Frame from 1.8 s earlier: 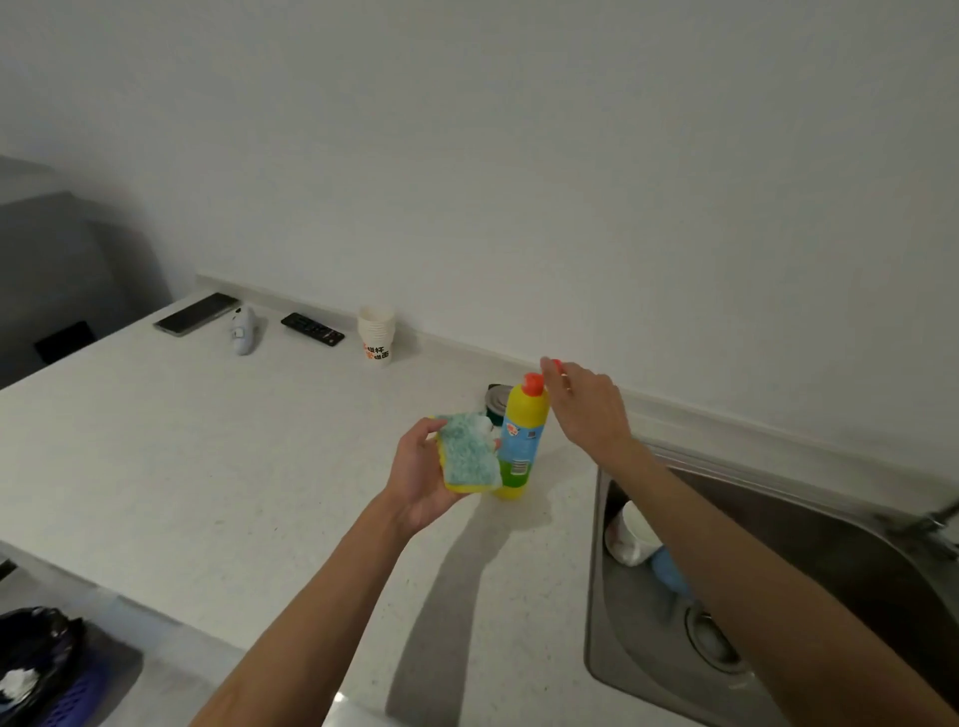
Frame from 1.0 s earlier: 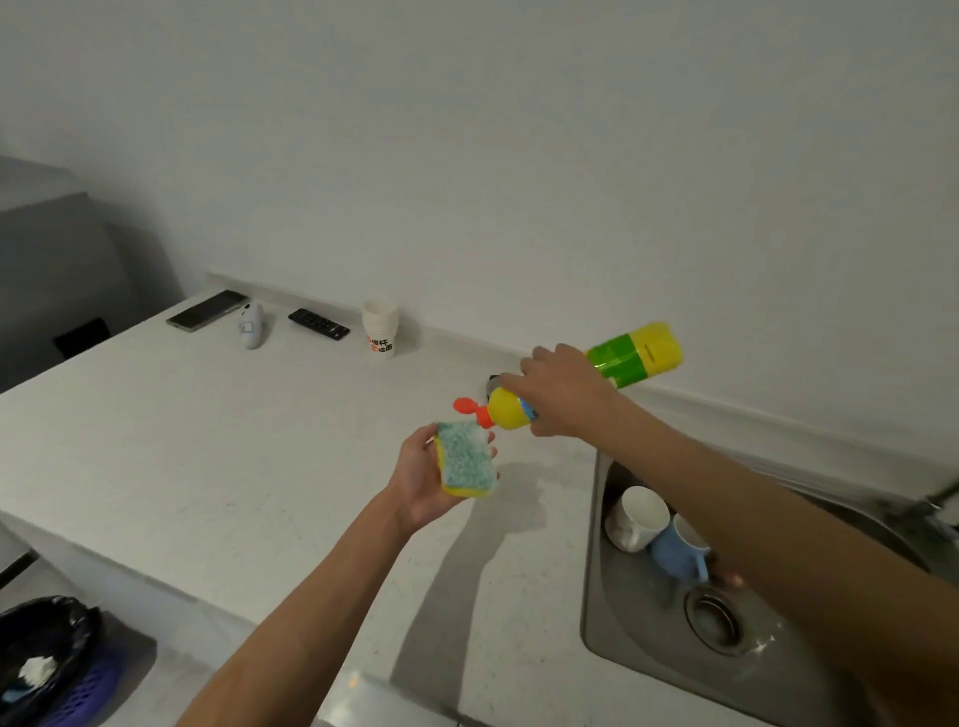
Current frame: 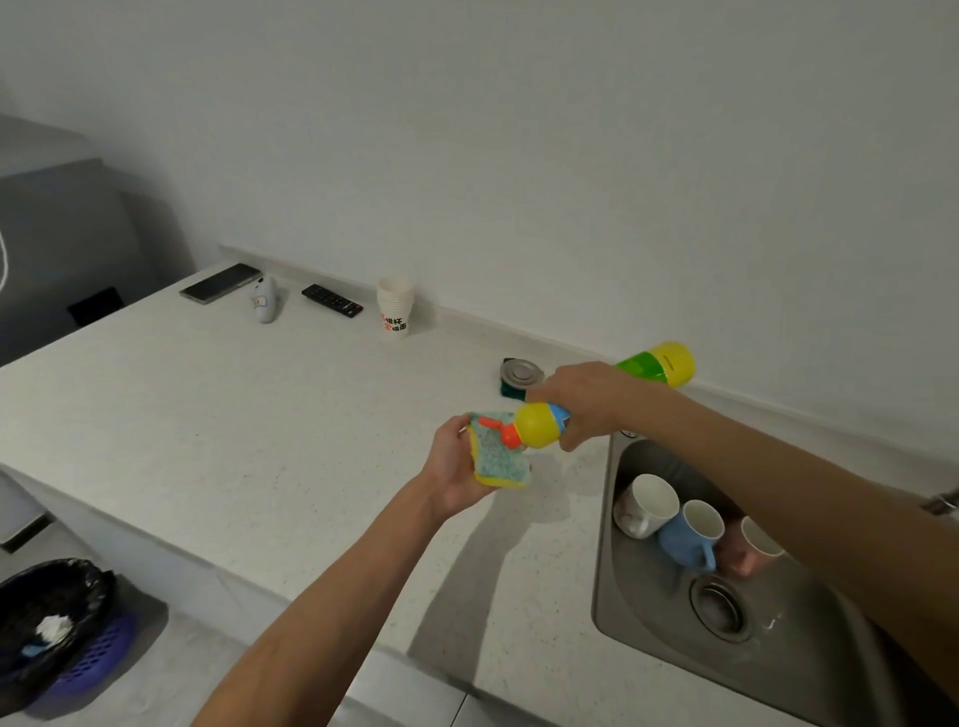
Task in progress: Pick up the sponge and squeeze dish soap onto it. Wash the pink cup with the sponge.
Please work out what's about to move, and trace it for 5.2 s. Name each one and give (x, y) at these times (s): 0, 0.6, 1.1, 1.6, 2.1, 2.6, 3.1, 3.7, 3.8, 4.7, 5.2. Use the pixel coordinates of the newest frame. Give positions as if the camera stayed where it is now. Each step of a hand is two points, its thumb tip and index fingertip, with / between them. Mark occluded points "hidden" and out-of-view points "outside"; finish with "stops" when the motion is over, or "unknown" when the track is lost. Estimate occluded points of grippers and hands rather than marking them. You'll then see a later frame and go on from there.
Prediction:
yellow and green sponge: (501, 453) (501, 451) (479, 438) (458, 425) (461, 420) (534, 461) (764, 521) (887, 582) (890, 579) (880, 547) (894, 570)
yellow dish soap bottle: (602, 394) (597, 395) (567, 404) (520, 411) (516, 396) (503, 399) stops
pink cup: (748, 547) (748, 547) (748, 547) (748, 547) (748, 547) (748, 547) (748, 547) (748, 547) (750, 549) (817, 555) (813, 578)
left hand: (479, 420)/(517, 421) (483, 419)/(517, 419) (459, 412)/(496, 414) (443, 397)/(480, 400) (444, 392)/(481, 398) (514, 427)/(542, 431) (732, 504)/(743, 513) (749, 556)/(730, 564) (752, 556)/(731, 558) (815, 511)/(809, 537) (805, 520)/(808, 546)
right hand: (562, 445)/(540, 410) (552, 440)/(534, 405) (529, 389)/(539, 305) (486, 382)/(546, 298) (500, 361)/(519, 324) (585, 386)/(591, 367) (798, 548)/(797, 548) (928, 595)/(891, 582) (928, 588)/(894, 579) (863, 530)/(878, 547) (875, 547)/(891, 568)

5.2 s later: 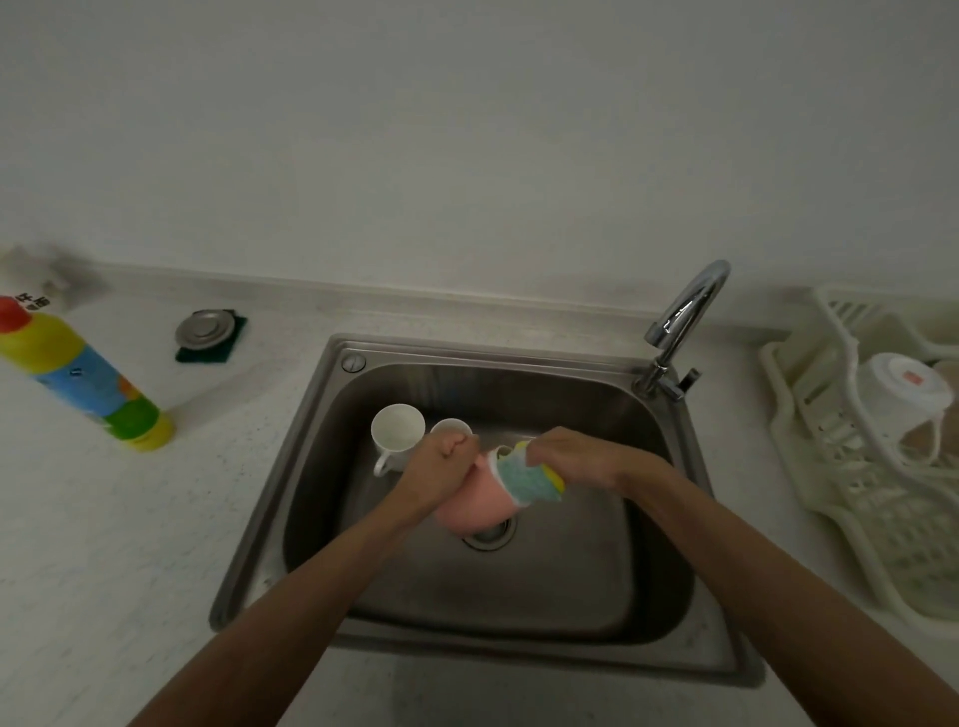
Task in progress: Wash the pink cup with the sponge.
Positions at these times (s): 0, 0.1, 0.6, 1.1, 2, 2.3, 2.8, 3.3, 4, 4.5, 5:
yellow and green sponge: (529, 475) (520, 480) (511, 501) (514, 464) (516, 476) (506, 449) (506, 485) (510, 497) (529, 463) (516, 465) (504, 458)
pink cup: (479, 496) (477, 495) (481, 515) (498, 518) (492, 503) (486, 484) (489, 527) (484, 520) (486, 505) (479, 506) (479, 491)
left hand: (470, 436)/(467, 465) (468, 437)/(465, 467) (478, 466)/(464, 485) (479, 464)/(472, 482) (475, 460)/(466, 477) (477, 442)/(466, 462) (477, 470)/(464, 483) (480, 462)/(470, 481) (471, 449)/(461, 469) (462, 443)/(470, 462) (462, 441)/(480, 449)
right hand: (516, 454)/(524, 475) (508, 462)/(519, 488) (529, 516)/(523, 512) (534, 479)/(488, 470) (522, 470)/(523, 459) (514, 456)/(508, 449) (521, 494)/(489, 484) (517, 491)/(528, 493) (557, 482)/(548, 479) (500, 509)/(498, 460) (503, 505)/(494, 457)

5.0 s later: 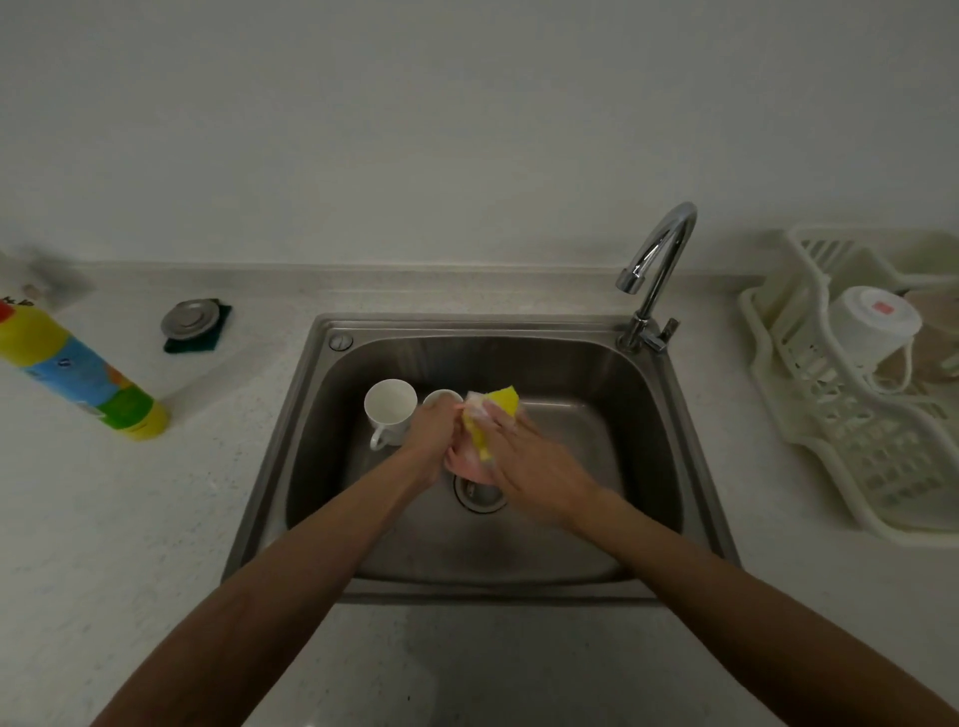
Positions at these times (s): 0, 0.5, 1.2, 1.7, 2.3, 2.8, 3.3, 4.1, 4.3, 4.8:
yellow and green sponge: (490, 415) (506, 399) (504, 418) (493, 444) (497, 414) (503, 403) (505, 431) (515, 433) (515, 387) (548, 398)
pink cup: (469, 450) (476, 418) (479, 408) (473, 412) (476, 429) (479, 449) (481, 420) (492, 402) (495, 427) (510, 421)
left hand: (450, 404)/(468, 411) (440, 399)/(445, 409) (448, 402)/(444, 411) (439, 410)/(437, 417) (455, 404)/(468, 413) (467, 408)/(477, 418) (448, 406)/(449, 416) (464, 411)/(460, 416) (473, 416)/(478, 422) (466, 400)/(453, 409)
right hand: (491, 459)/(480, 416) (498, 422)/(504, 380) (483, 441)/(495, 406) (477, 460)/(513, 409) (474, 416)/(516, 381) (488, 402)/(536, 377) (492, 427)/(516, 403) (483, 446)/(526, 413) (503, 390)/(537, 356) (538, 390)/(521, 401)

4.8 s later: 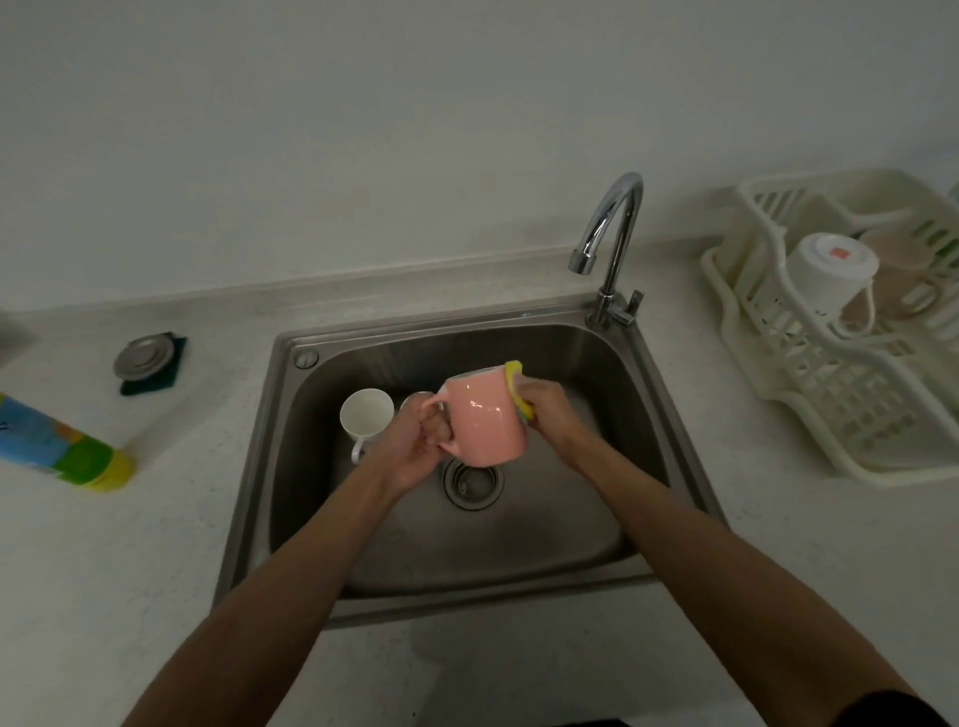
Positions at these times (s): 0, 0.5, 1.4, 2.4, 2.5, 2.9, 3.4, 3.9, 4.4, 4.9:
yellow and green sponge: (518, 390) (499, 424) (513, 438) (475, 416) (471, 386) (477, 409) (495, 385) (521, 374) (490, 403) (483, 406)
pink cup: (484, 418) (475, 401) (469, 444) (454, 391) (479, 431) (469, 428) (477, 409) (498, 411) (467, 405) (472, 406)
left hand: (437, 403)/(423, 415) (447, 412)/(446, 420) (450, 399)/(453, 432) (451, 425)/(464, 441) (462, 423)/(471, 444) (465, 419)/(475, 433) (457, 411)/(470, 441) (461, 432)/(477, 449) (460, 424)/(469, 448) (471, 408)/(472, 433)
right hand: (507, 383)/(492, 397) (471, 447)/(511, 401) (497, 419)/(509, 433) (479, 432)/(459, 404) (470, 396)/(454, 361) (483, 435)/(467, 403) (499, 387)/(499, 367) (513, 365)/(493, 385) (482, 437)/(473, 390) (488, 450)/(468, 399)

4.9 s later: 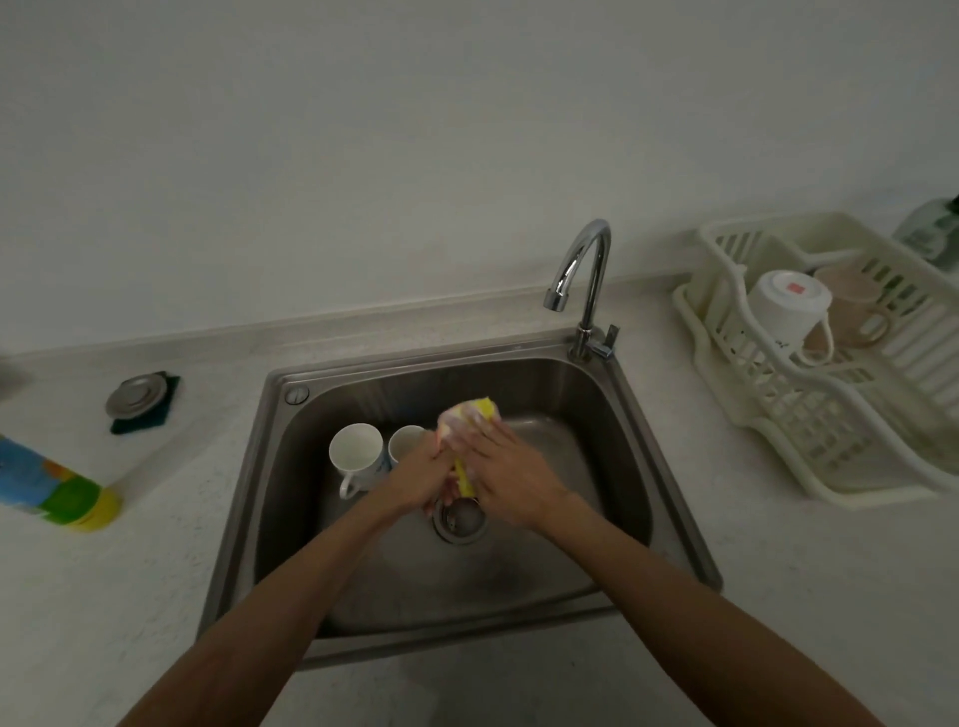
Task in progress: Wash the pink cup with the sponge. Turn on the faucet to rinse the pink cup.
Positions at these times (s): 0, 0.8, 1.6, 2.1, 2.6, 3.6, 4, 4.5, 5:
yellow and green sponge: (469, 438) (492, 464) (505, 441) (477, 412) (485, 413) (472, 432) (502, 407) (455, 337) (461, 334)
pink cup: (458, 438) (466, 457) (475, 465) (461, 455) (472, 464) (453, 481) (446, 466) (419, 433) (439, 434)
left hand: (458, 440)/(459, 464) (442, 478)/(453, 481) (446, 457)/(457, 465) (426, 425)/(444, 449) (439, 435)/(449, 453) (414, 437)/(423, 457) (408, 438)/(417, 458) (385, 419)/(393, 430) (408, 424)/(422, 424)
right hand: (475, 481)/(455, 431) (494, 463)/(503, 447) (480, 465)/(500, 419) (478, 414)/(481, 435) (487, 420)/(494, 448) (471, 433)/(481, 466) (515, 390)/(495, 393) (468, 322)/(455, 330) (483, 406)/(477, 378)

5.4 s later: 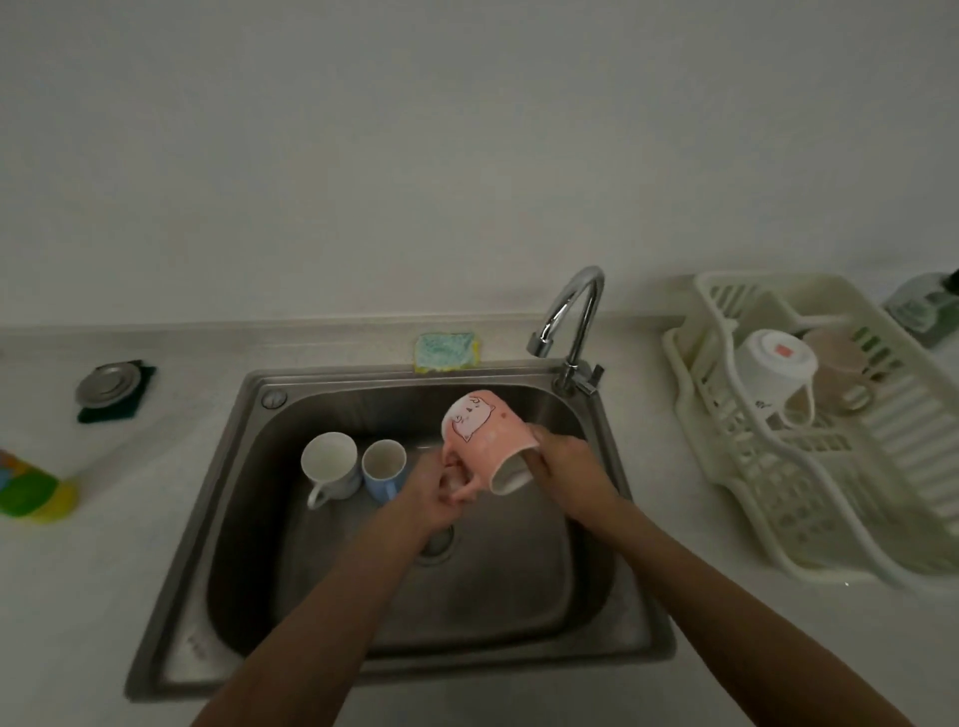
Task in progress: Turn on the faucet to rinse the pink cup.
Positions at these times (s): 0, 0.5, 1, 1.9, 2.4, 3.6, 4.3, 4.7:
pink cup: (489, 441) (535, 465) (528, 445) (511, 443) (497, 436) (555, 459) (499, 457) (492, 431)
left hand: (453, 448)/(462, 455) (517, 474)/(519, 481) (508, 444)/(507, 472) (493, 438)/(494, 467) (476, 444)/(475, 437) (526, 431)/(524, 460) (491, 465)/(497, 492) (484, 452)/(477, 466)
right hand: (521, 440)/(518, 424) (562, 456)/(568, 472) (607, 385)/(611, 381) (587, 387)/(584, 395) (512, 451)/(505, 446) (533, 425)/(552, 438) (502, 424)/(503, 441) (505, 458)/(504, 434)

